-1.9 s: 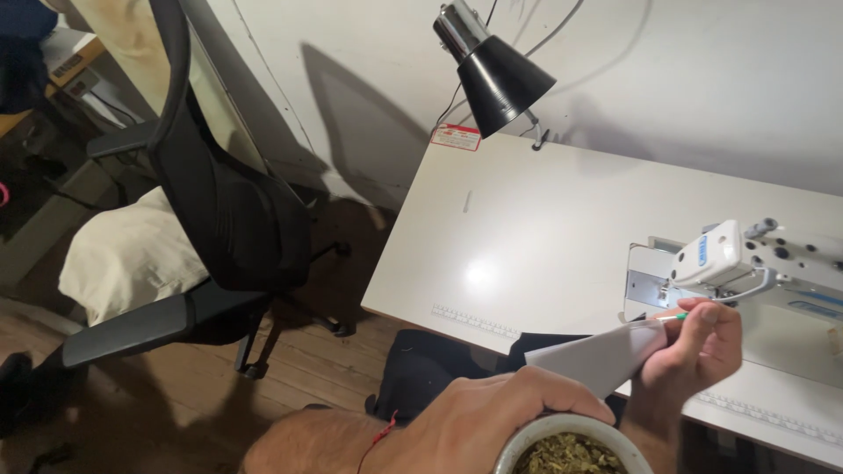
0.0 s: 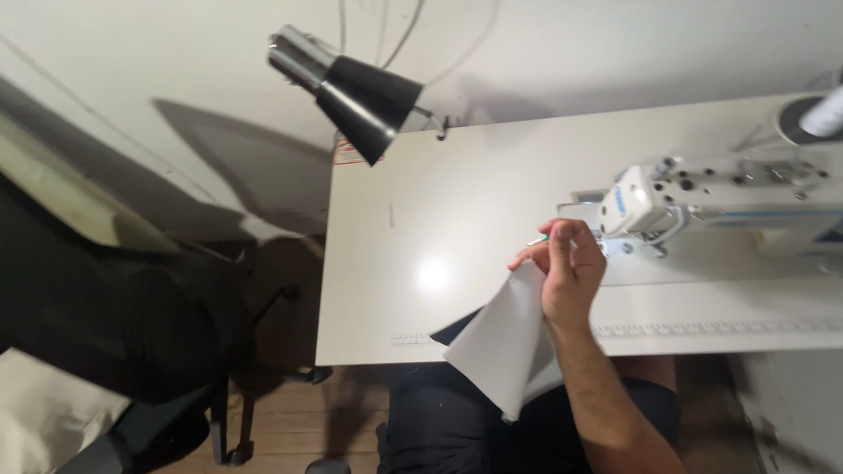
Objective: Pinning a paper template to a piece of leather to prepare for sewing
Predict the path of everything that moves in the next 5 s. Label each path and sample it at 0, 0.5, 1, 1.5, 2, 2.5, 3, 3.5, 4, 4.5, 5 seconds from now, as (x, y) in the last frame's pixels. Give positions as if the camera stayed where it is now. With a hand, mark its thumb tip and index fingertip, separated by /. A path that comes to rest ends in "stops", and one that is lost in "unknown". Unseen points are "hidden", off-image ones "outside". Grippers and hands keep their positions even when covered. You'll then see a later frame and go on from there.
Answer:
stitched white and black leather pieces: (503, 345) (498, 342) (497, 342) (505, 324) (408, 305) (436, 308) (449, 303) (458, 313) (446, 301) (446, 295) (460, 312)
green-handled seam ripper: (537, 241) (540, 237) (545, 228) hidden hidden hidden hidden (480, 288) (457, 279) (470, 284) (510, 330)
right hand: (567, 225)/(545, 229) (565, 223)/(544, 229) (568, 213)/(548, 217) (543, 217)/(531, 221) (491, 304)/(476, 303) (479, 273)/(472, 276) (459, 296)/(453, 284) (483, 289)/(475, 282) (464, 278)/(454, 274) (472, 286)/(477, 283) (510, 324)/(517, 313)

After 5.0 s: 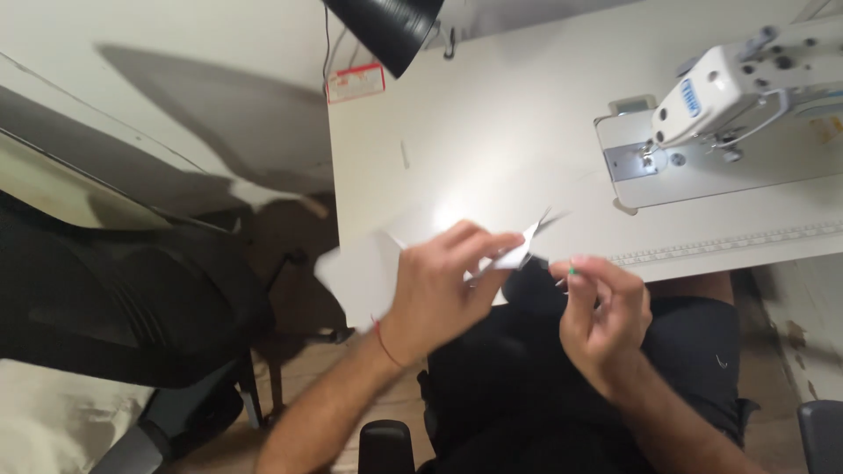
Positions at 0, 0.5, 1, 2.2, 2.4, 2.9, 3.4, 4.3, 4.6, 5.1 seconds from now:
stitched white and black leather pieces: (514, 261) (585, 419) (682, 473) (671, 397) (686, 363) outside (686, 471) outside outside outside
green-handled seam ripper: (570, 274) (698, 430) outside (770, 328) (788, 283) (814, 329) (722, 420) (700, 468) outside outside
left hand: (513, 260)/(522, 245) (547, 357)/(559, 343) (647, 408)/(661, 402) (694, 318)/(680, 348) (702, 306)/(679, 316) (695, 406)/(643, 405) (642, 392)/(642, 404) outside outside outside
right hand: (571, 268)/(577, 254) (714, 434)/(703, 404) outside/(819, 458) (743, 307)/(742, 300) (741, 267)/(769, 258) (722, 306)/(765, 291) (740, 466)/(736, 419) outside/(692, 455) outside outside

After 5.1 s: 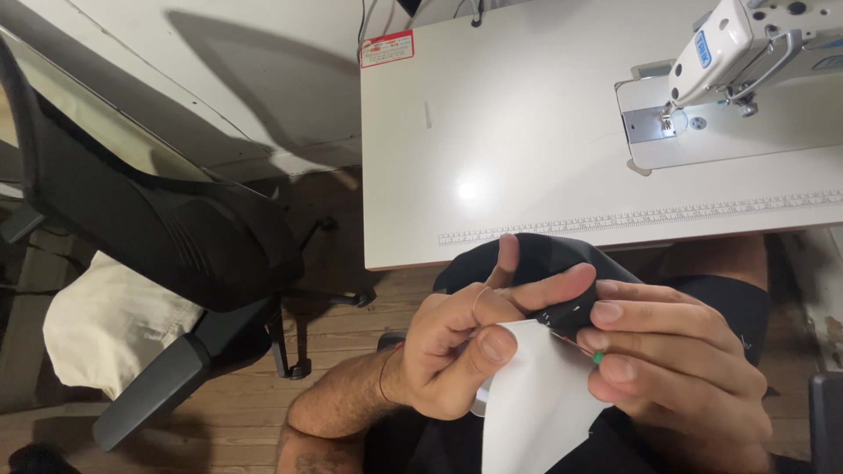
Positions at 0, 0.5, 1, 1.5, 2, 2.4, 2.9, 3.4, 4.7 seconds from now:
stitched white and black leather pieces: (540, 382) (542, 382) (544, 385) (538, 377) (538, 374) (537, 375) (535, 377) (535, 378) (527, 359)
green-handled seam ripper: (595, 355) (596, 356) (592, 354) (593, 344) (582, 338) (577, 339) (579, 342) (578, 342) (578, 319)
left hand: (500, 332)/(514, 351) (505, 326)/(516, 349) (503, 328)/(521, 347) (503, 317)/(508, 348) (506, 314)/(517, 335) (504, 315)/(525, 331) (507, 320)/(536, 325) (506, 322)/(534, 323) (506, 300)/(526, 320)
right hand: (599, 384)/(602, 364) (595, 377)/(605, 361) (594, 364)/(598, 361) (604, 371)/(610, 349) (593, 367)/(600, 346) (589, 365)/(598, 347) (589, 370)/(599, 351) (593, 369)/(598, 348) (576, 334)/(589, 320)

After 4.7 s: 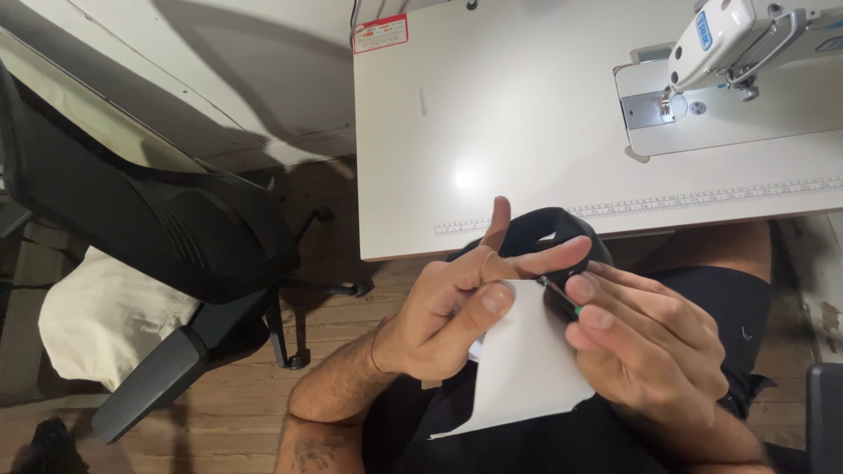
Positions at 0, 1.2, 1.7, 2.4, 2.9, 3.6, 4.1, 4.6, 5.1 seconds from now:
stitched white and black leather pieces: (524, 349) (519, 341) (521, 338) (520, 341) (519, 338) (516, 332) (516, 327) (515, 326) (507, 325)
green-handled seam ripper: (576, 308) (556, 302) (575, 302) (559, 302) (568, 300) (548, 281) (562, 288) (553, 286) (551, 286)
left hand: (502, 289)/(523, 310) (493, 282)/(498, 311) (497, 279)/(496, 308) (495, 286)/(490, 312) (492, 280)/(491, 305) (489, 269)/(485, 297) (490, 268)/(489, 294) (487, 272)/(484, 298) (483, 267)/(489, 294)
right hand: (574, 323)/(588, 309) (558, 313)/(565, 309) (587, 319)/(595, 303) (567, 314)/(576, 306) (580, 320)/(589, 304) (550, 295)/(560, 288) (575, 305)/(583, 289) (562, 300)/(567, 290) (542, 301)/(554, 291)

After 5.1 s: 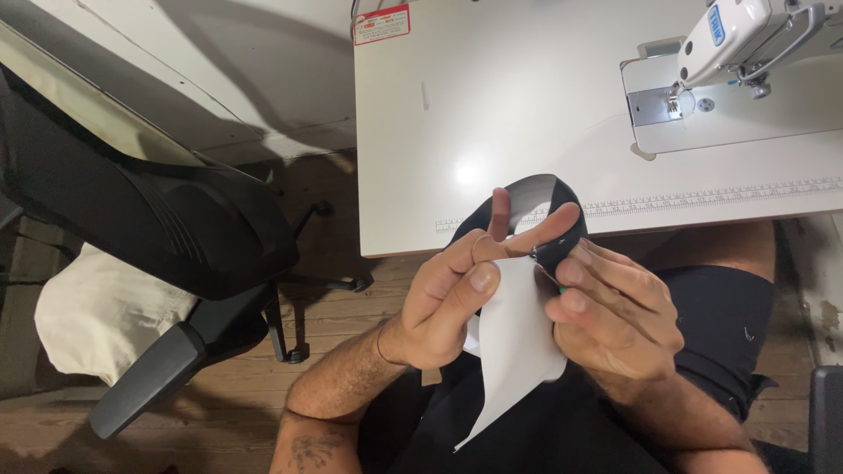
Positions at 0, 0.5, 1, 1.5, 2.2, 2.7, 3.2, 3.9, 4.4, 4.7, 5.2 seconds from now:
stitched white and black leather pieces: (516, 329) (514, 329) (512, 322) (517, 326) (524, 329) (520, 320) (525, 327) (547, 309) (542, 285) (530, 305) (528, 310)
green-handled seam ripper: (561, 288) (560, 284) (568, 289) (560, 290) (550, 268) (565, 284) (554, 275) (574, 187) (579, 168) (601, 169) (643, 172)
left hand: (493, 270)/(499, 298) (484, 267)/(511, 293) (482, 266)/(498, 293) (489, 272)/(485, 301) (501, 273)/(502, 301) (495, 268)/(487, 297) (503, 276)/(494, 305) (543, 268)/(553, 275) (536, 226)/(548, 224) (536, 223)/(532, 243) (540, 219)/(496, 253)
right hand: (552, 304)/(565, 294) (551, 290)/(569, 291) (576, 296)/(585, 286) (569, 301)/(575, 288) (548, 275)/(565, 271) (575, 295)/(585, 288) (557, 284)/(565, 277) (596, 203)/(596, 191) (580, 163)/(585, 162) (585, 161)/(585, 159) (626, 174)/(648, 178)

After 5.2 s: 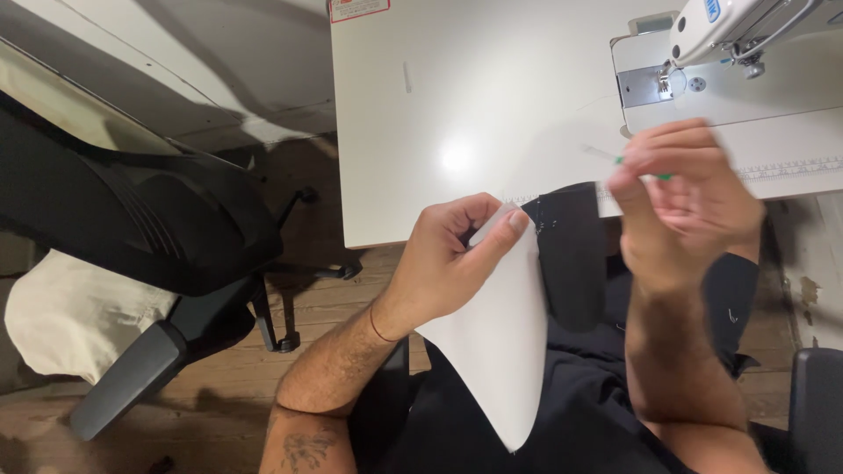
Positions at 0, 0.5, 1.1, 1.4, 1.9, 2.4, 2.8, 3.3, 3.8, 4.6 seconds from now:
stitched white and black leather pieces: (507, 309) (498, 328) (500, 332) (501, 336) (498, 341) (500, 336) (499, 334) (498, 333) (490, 333) (497, 331)
green-handled seam ripper: (626, 162) (559, 239) (554, 244) (555, 247) (548, 259) (560, 242) (552, 248) stops
left hand: (519, 214)/(474, 251) (525, 229)/(517, 254) (517, 240)/(520, 258) (526, 246)/(517, 264) (527, 253)/(521, 270) (520, 244)/(502, 269) (523, 246)/(509, 268) (523, 248)/(516, 261) (519, 267)/(475, 278) (522, 267)/(473, 267)
right hand: (608, 164)/(631, 168) (589, 212)/(550, 231) (568, 204)/(548, 237) (579, 215)/(558, 239) (567, 229)/(549, 253) (594, 207)/(563, 232) (566, 221)/(551, 243) (546, 229)/(541, 247) (563, 226)/(541, 248) (564, 222)/(545, 246)

